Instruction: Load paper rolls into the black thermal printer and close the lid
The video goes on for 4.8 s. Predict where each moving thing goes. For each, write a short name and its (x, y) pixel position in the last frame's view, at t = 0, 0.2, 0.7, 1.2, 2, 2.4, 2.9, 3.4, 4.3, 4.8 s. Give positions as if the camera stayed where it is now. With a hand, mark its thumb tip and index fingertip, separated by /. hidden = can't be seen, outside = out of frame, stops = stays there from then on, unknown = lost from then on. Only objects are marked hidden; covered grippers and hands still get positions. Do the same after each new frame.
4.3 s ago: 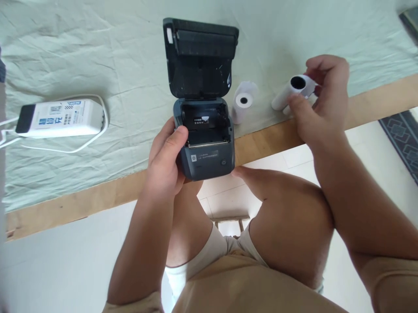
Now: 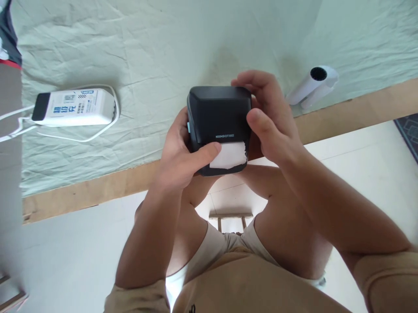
white paper roll with narrow core: hidden hidden hidden hidden (217, 121) (248, 78) (267, 104) (254, 94) stops
white paper roll with wide black core: (309, 85) (309, 85) (309, 85) (309, 85) (309, 85) (309, 85) (309, 85) (309, 85) (227, 108) (215, 126)
left hand: (222, 142)/(211, 117) (211, 120)/(213, 114) (202, 106)/(212, 105) (176, 103)/(199, 124) (183, 100)/(202, 124) (199, 110)/(208, 122) (198, 113)/(211, 115) (197, 114)/(208, 116) (203, 119)/(208, 117) (203, 119)/(207, 119)
right hand: (245, 116)/(232, 84) (232, 127)/(227, 90) (228, 129)/(228, 86) (228, 136)/(231, 91) (228, 118)/(224, 112) (257, 99)/(240, 68) (239, 112)/(256, 104) (299, 86)/(312, 44) (226, 116)/(227, 113) (209, 158)/(216, 149)

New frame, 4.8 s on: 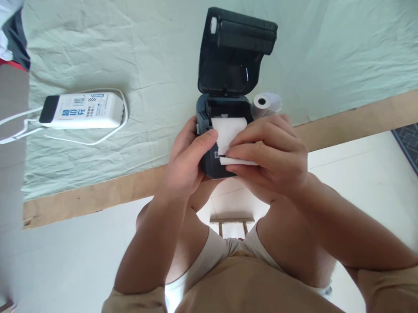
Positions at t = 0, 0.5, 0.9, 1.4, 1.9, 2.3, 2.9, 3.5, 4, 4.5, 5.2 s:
white paper roll with wide black core: (229, 132) (229, 131) hidden hidden hidden (230, 123) (370, 52) (310, 84) stops
left hand: (217, 125)/(219, 125) (232, 145)/(218, 121) (228, 134)/(218, 125) (201, 110)/(219, 116) (198, 115)/(206, 138) (194, 110)/(211, 127) (202, 109)/(221, 125) (196, 114)/(225, 119) (193, 108)/(221, 122) (203, 116)/(220, 123) (204, 118)/(218, 124)
right hand: (223, 164)/(229, 155) (267, 104)/(269, 52) (242, 134)/(267, 149) (241, 136)/(267, 148) (240, 154)/(274, 139) (254, 107)/(270, 114) (357, 53)/(330, 27) (285, 100)/(308, 70) (251, 114)/(263, 82) (255, 123)/(251, 103) (258, 127)/(249, 98)

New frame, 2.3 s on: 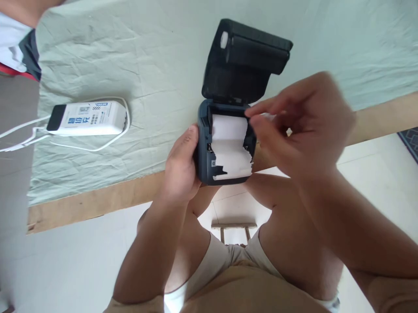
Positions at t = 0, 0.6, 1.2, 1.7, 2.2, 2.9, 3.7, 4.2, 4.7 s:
white paper roll with narrow core: (265, 109) (265, 109) (265, 109) (265, 109) (263, 117) (267, 118) (236, 125) (230, 142) (233, 150)
white paper roll with wide black core: (229, 130) (365, 60) (309, 90) (310, 93) stops
left hand: (193, 117)/(211, 134) (201, 117)/(220, 131) (195, 121)/(223, 126) (192, 116)/(220, 129) (202, 124)/(219, 130) (203, 125)/(217, 130) (211, 130)/(219, 132) (226, 145)/(215, 127) (229, 153)/(215, 124)
right hand: (251, 114)/(268, 121) (352, 62)/(324, 37) (285, 105)/(307, 75) (251, 119)/(261, 89) (255, 128)/(250, 109) (258, 132)/(248, 104) (245, 129)/(237, 127) (238, 170)/(243, 165) unknown

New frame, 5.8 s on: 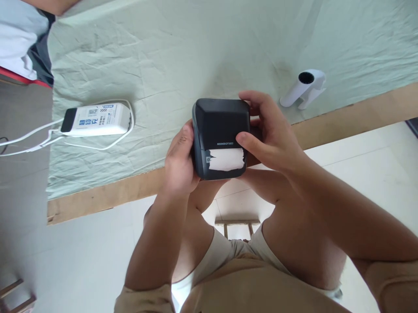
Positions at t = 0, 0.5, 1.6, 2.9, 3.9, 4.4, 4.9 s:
white paper roll with narrow core: hidden (224, 139) (283, 99) hidden (257, 107) stops
white paper roll with wide black core: (298, 89) (298, 89) (298, 89) (264, 118) (225, 137) hidden hidden
left hand: (188, 118)/(206, 134) (192, 122)/(206, 133) (185, 115)/(211, 122) (206, 123)/(215, 124) (224, 148)/(214, 127) (231, 156)/(214, 125) (212, 126)/(212, 122)
right hand: (233, 137)/(233, 99) (244, 116)/(255, 107) (250, 108)/(267, 104) (252, 129)/(247, 102) (244, 132)/(243, 110) (242, 141)/(262, 144) (231, 139)/(249, 138)

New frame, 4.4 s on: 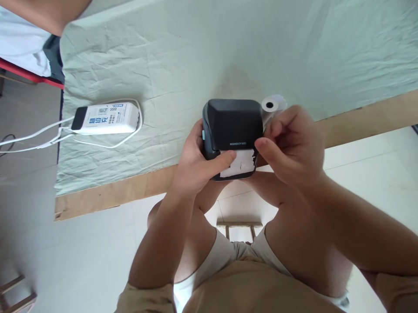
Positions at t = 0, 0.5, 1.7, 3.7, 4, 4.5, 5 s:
white paper roll with narrow core: (270, 108) (270, 108) (270, 108) (270, 108) (270, 108) (270, 108) (268, 121)
white paper roll with wide black core: hidden hidden hidden (349, 59) (329, 90) (295, 100) (302, 94)
left hand: (241, 156)/(223, 125) (225, 126)/(223, 122) (197, 118)/(214, 135) (217, 122)/(225, 126) (216, 120)/(226, 125) (215, 122)/(226, 125) (215, 125)/(225, 125)
right hand: (254, 141)/(273, 145) (240, 139)/(258, 139) (243, 150)/(257, 138) (351, 45)/(317, 45) (301, 91)/(316, 98) (283, 115)/(297, 89) (265, 135)/(254, 112)

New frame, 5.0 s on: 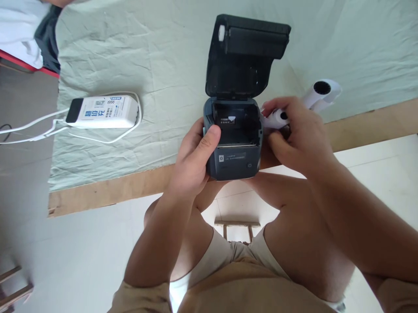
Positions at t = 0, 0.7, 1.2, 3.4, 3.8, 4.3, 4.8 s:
left hand: (219, 123)/(229, 123) (221, 121)/(230, 122) (222, 122)/(230, 122) (235, 142)/(227, 122) (233, 133)/(227, 123) (209, 118)/(224, 126) (208, 121)/(210, 145)
right hand: (270, 135)/(261, 110) (270, 136)/(265, 102) unknown

